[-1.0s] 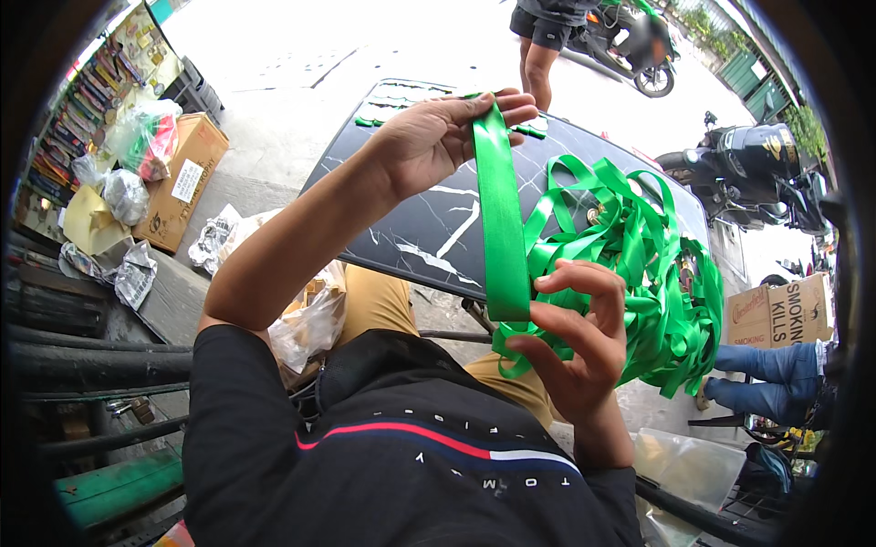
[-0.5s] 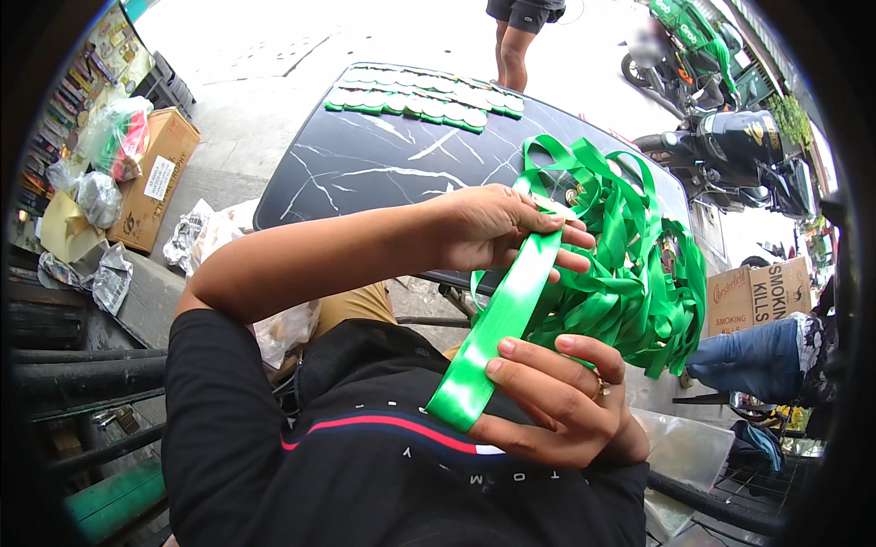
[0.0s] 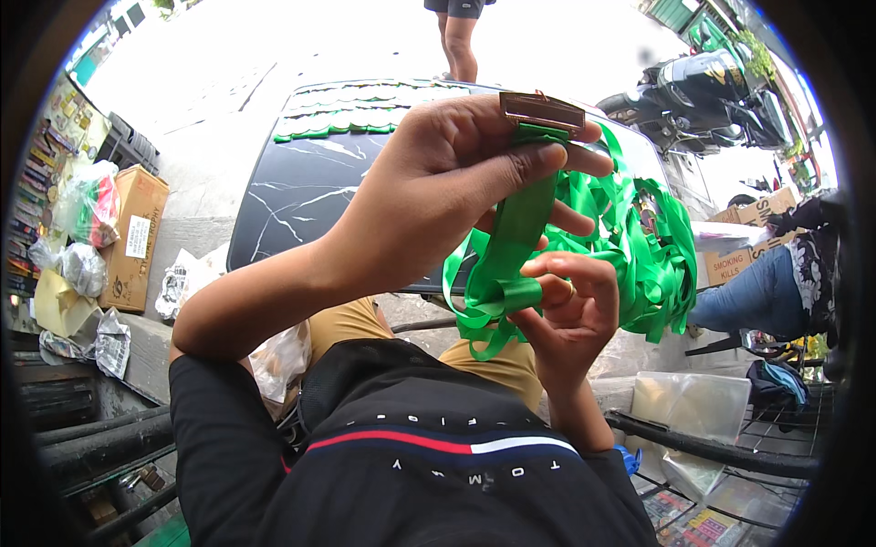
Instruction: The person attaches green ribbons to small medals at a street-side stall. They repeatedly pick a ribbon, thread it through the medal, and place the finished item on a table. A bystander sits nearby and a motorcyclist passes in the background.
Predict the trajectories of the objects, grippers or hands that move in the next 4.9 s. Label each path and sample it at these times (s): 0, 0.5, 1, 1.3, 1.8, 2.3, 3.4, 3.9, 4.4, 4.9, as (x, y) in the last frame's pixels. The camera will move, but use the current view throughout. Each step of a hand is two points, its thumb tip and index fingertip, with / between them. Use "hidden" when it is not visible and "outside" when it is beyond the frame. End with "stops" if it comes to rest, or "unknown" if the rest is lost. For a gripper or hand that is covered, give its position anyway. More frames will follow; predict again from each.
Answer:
medal with green ribbon: (523, 212) (530, 189) (490, 183) (483, 198) (484, 209) (489, 235) (479, 250) (466, 251) (441, 315) (420, 342)
left hand: (555, 151)/(591, 129) (540, 293)/(556, 110) (517, 202)/(505, 145) (490, 201)/(477, 148) (476, 210)/(464, 163) (498, 239)/(499, 183) (494, 240)/(512, 229) (475, 259)/(502, 227) (416, 305)/(459, 259) (421, 324)/(426, 254)
right hand: (510, 305)/(560, 258) (516, 272)/(574, 196) (503, 278)/(503, 270) (503, 289)/(493, 275) (523, 292)/(504, 278) (515, 289)/(514, 278) (490, 285)/(510, 259) (520, 261)/(522, 238) (479, 360)/(476, 341) (453, 351)/(435, 329)

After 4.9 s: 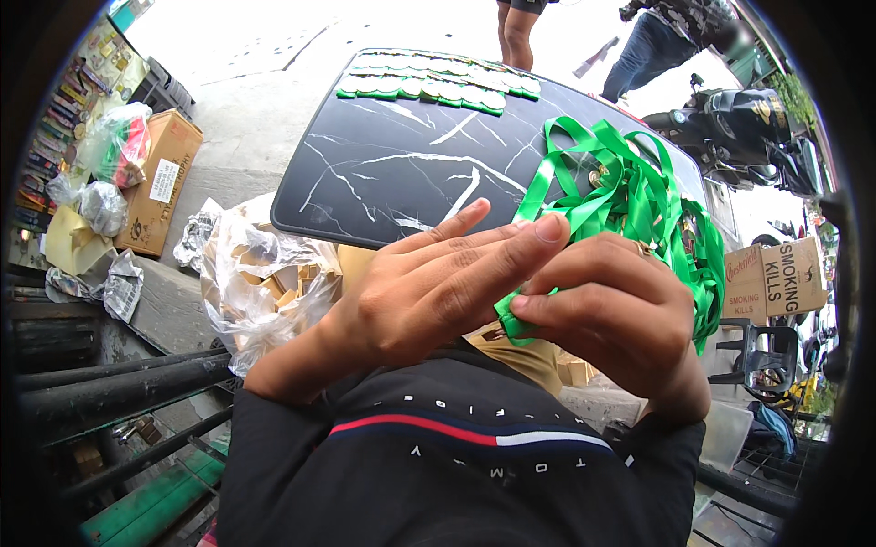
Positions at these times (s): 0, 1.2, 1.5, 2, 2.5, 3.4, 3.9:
medal with green ribbon: (517, 315) (515, 216) (530, 121) (513, 107) stops
left hand: (509, 297)/(544, 226) (480, 233)/(479, 216) (512, 147)/(505, 121) (516, 148)/(515, 116) (520, 145)/(512, 117) (497, 134)/(499, 108) (496, 132)/(504, 106)
right hand: (534, 330)/(530, 303) (526, 242)/(544, 211) (542, 122)/(548, 105) (516, 104)/(510, 90) (514, 103)/(511, 86) (623, 381)/(612, 382) (511, 456)/(551, 436)

